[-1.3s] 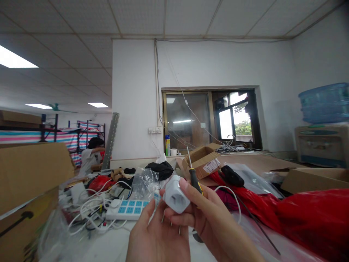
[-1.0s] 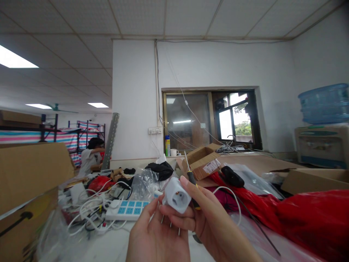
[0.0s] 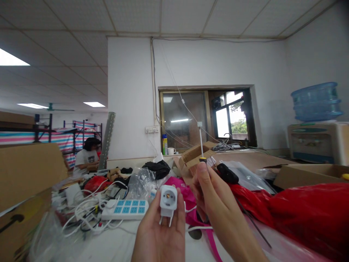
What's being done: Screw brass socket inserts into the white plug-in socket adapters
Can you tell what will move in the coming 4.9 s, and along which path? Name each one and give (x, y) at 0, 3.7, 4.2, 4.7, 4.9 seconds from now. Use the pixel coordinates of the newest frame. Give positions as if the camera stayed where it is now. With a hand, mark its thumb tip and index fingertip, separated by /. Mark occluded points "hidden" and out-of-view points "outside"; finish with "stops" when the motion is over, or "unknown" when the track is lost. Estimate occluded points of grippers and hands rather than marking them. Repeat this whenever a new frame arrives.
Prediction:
white plug-in socket adapter with red switch: (168, 200) (133, 191) (143, 191) (154, 207) (161, 215)
black and yellow screwdriver: (203, 163) hidden hidden (171, 194) (176, 206)
left hand: (164, 194)/(165, 190) (121, 181)/(130, 174) (138, 174)/(135, 167) (167, 192)/(154, 171) (162, 189)/(157, 175)

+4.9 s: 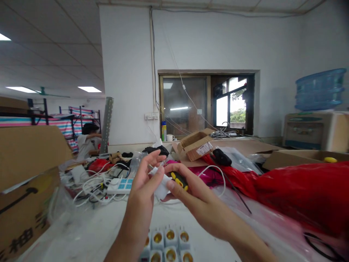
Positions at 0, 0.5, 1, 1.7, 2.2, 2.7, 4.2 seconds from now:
white plug-in socket adapter with red switch: (162, 185) outside outside outside outside outside outside
black and yellow screwdriver: (176, 178) outside outside hidden hidden outside outside
left hand: (163, 164)/(158, 154) outside/(182, 258) outside/(184, 258) outside/(193, 259) outside/(184, 247) outside/(190, 257) outside
right hand: (166, 180)/(161, 173) outside outside (201, 254)/(194, 247) outside/(193, 254) outside outside/(193, 251)

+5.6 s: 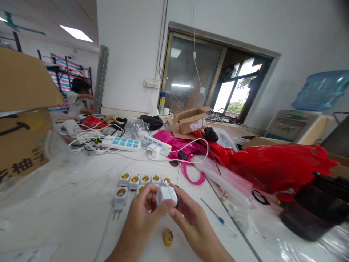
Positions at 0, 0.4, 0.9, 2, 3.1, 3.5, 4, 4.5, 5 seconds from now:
white plug-in socket adapter with red switch: (166, 196) (169, 203) (170, 204) (154, 190) (147, 179) (146, 178) (154, 181) (154, 177) (169, 195)
black and yellow screwdriver: (176, 194) (178, 190) (177, 188) (188, 191) (173, 199) (174, 197) (187, 188) (186, 191) (186, 197)
left hand: (171, 197)/(163, 199) (176, 211)/(168, 198) (175, 209)/(170, 198) (166, 199)/(159, 181) (145, 178)/(147, 175) (156, 180)/(146, 165) (156, 185)/(150, 175) (157, 185)/(150, 172) (169, 203)/(169, 187)
right hand: (170, 208)/(166, 187) (174, 212)/(172, 189) (171, 212)/(170, 188) (181, 200)/(174, 194) (174, 205)/(168, 197) (173, 202)/(168, 193) (183, 189)/(180, 188) (181, 190)/(178, 192) (168, 203)/(174, 191)

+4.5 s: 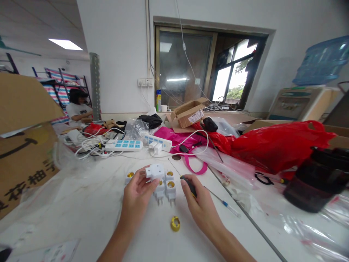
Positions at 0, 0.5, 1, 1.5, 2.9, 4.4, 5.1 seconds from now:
white plug-in socket adapter with red switch: (155, 172) (171, 187) (175, 188) (188, 178) hidden (181, 196) (177, 160)
black and yellow screwdriver: (187, 181) (187, 186) (192, 189) (207, 191) hidden (193, 187) (192, 158)
left hand: (159, 179)/(152, 168) (172, 194)/(170, 179) (169, 184)/(170, 180) (163, 182)/(169, 184) (178, 227)/(183, 225) (186, 216)/(180, 189) (174, 166)/(173, 154)
right hand: (181, 181)/(180, 183) (171, 194)/(176, 183) (177, 199)/(176, 184) (183, 189)/(194, 197) unknown

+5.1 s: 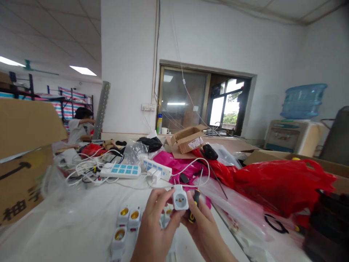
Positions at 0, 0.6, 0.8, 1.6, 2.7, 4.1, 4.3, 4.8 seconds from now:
white plug-in socket adapter with red switch: (180, 199) (158, 143) (160, 144) (165, 156) (159, 152) (159, 161) (162, 162) (165, 156)
black and yellow screwdriver: (196, 198) (189, 144) (190, 146) (185, 158) (201, 160) (177, 152) (175, 154) (180, 149)
left hand: (177, 206)/(176, 190) (160, 149)/(152, 147) (164, 150)/(153, 154) (161, 148)/(167, 145) (150, 144)/(160, 140) (152, 161)/(158, 153) stops
right hand: (187, 193)/(182, 201) (162, 147)/(168, 139) (163, 146)/(169, 137) (168, 161)/(166, 145) (172, 155)/(183, 163) (158, 149)/(159, 161) (160, 149)/(160, 166) (165, 151)/(168, 157)

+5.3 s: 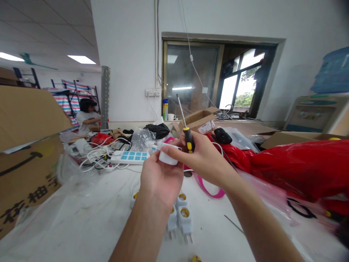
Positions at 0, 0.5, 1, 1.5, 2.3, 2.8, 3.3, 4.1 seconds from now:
white plug-in socket adapter with red switch: (169, 154) (169, 149) (165, 148) (166, 147) (169, 145) (167, 142) (169, 141) (174, 137)
black and yellow screwdriver: (188, 135) (190, 134) (187, 136) (186, 138) (187, 138) (190, 135) (193, 135) (194, 130)
left hand: (166, 148)/(172, 136) (163, 149)/(167, 139) (164, 150)/(167, 140) (160, 147)/(161, 138) (160, 149)/(162, 138) (156, 151)/(161, 141) (158, 153)/(160, 144) (171, 133)/(167, 128)
right hand: (162, 146)/(179, 148) (166, 143)/(180, 150) (165, 141)/(174, 154) (169, 136)/(179, 155) (168, 136)/(181, 155) (169, 133)/(182, 150) (165, 139)/(189, 149) (181, 125)/(182, 143)

